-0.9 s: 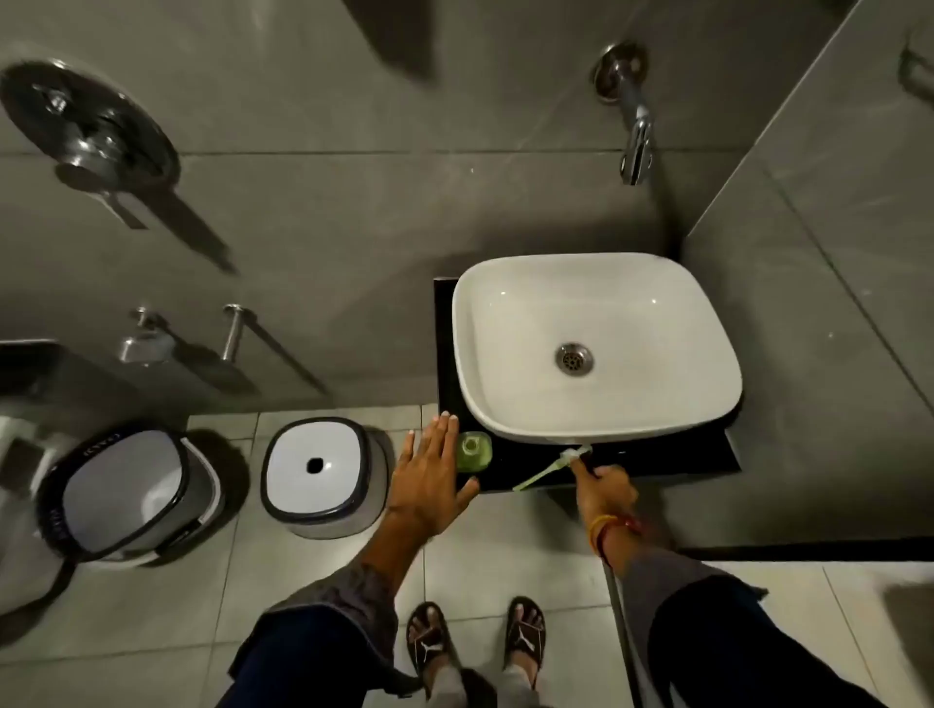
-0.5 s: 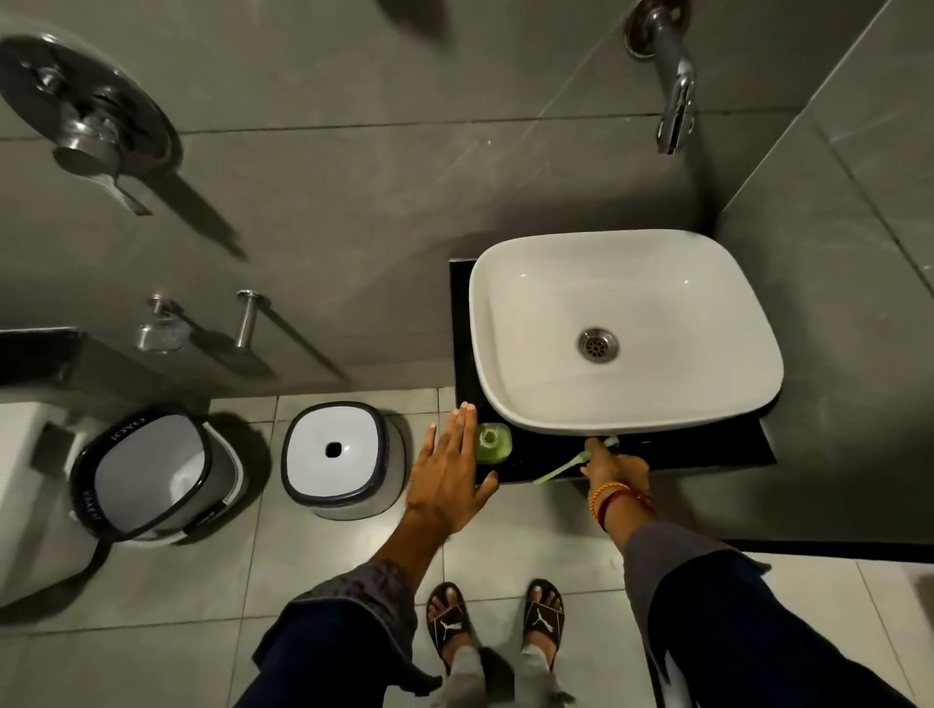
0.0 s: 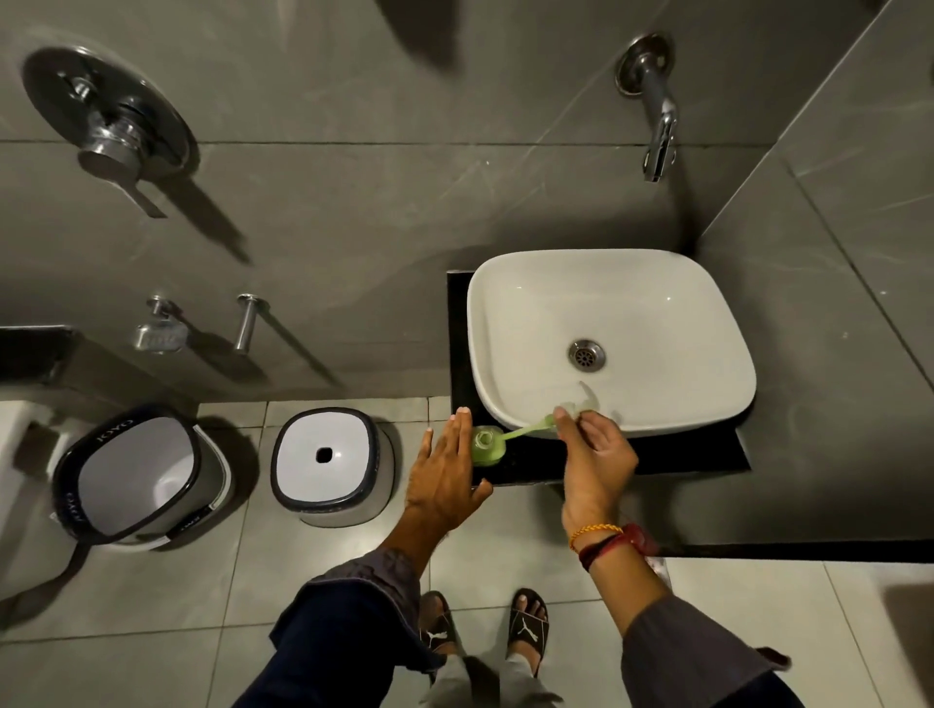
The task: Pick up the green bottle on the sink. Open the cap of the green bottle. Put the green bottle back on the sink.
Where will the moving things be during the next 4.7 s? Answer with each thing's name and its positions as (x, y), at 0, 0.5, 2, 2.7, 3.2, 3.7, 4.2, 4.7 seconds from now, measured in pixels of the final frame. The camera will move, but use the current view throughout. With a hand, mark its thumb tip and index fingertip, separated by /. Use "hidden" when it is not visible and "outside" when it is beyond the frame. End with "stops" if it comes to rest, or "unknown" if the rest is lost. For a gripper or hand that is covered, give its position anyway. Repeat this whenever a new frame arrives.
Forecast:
white pump cap with tube: (563, 416) (490, 432) (481, 436) (483, 425) (487, 430) (488, 428) (487, 437) (487, 437)
left hand: (490, 479)/(465, 410) (501, 479)/(470, 417) (494, 477)/(465, 420) (494, 478)/(465, 422) (497, 478)/(466, 423) (499, 475)/(465, 422) (497, 476)/(464, 421) (472, 473)/(464, 422)
right hand: (559, 414)/(575, 415) (483, 443)/(492, 429) (462, 433)/(485, 414) (470, 436)/(495, 422) (473, 432)/(491, 436) (473, 429)/(492, 430) (499, 459)/(510, 451) (496, 473)/(502, 439)

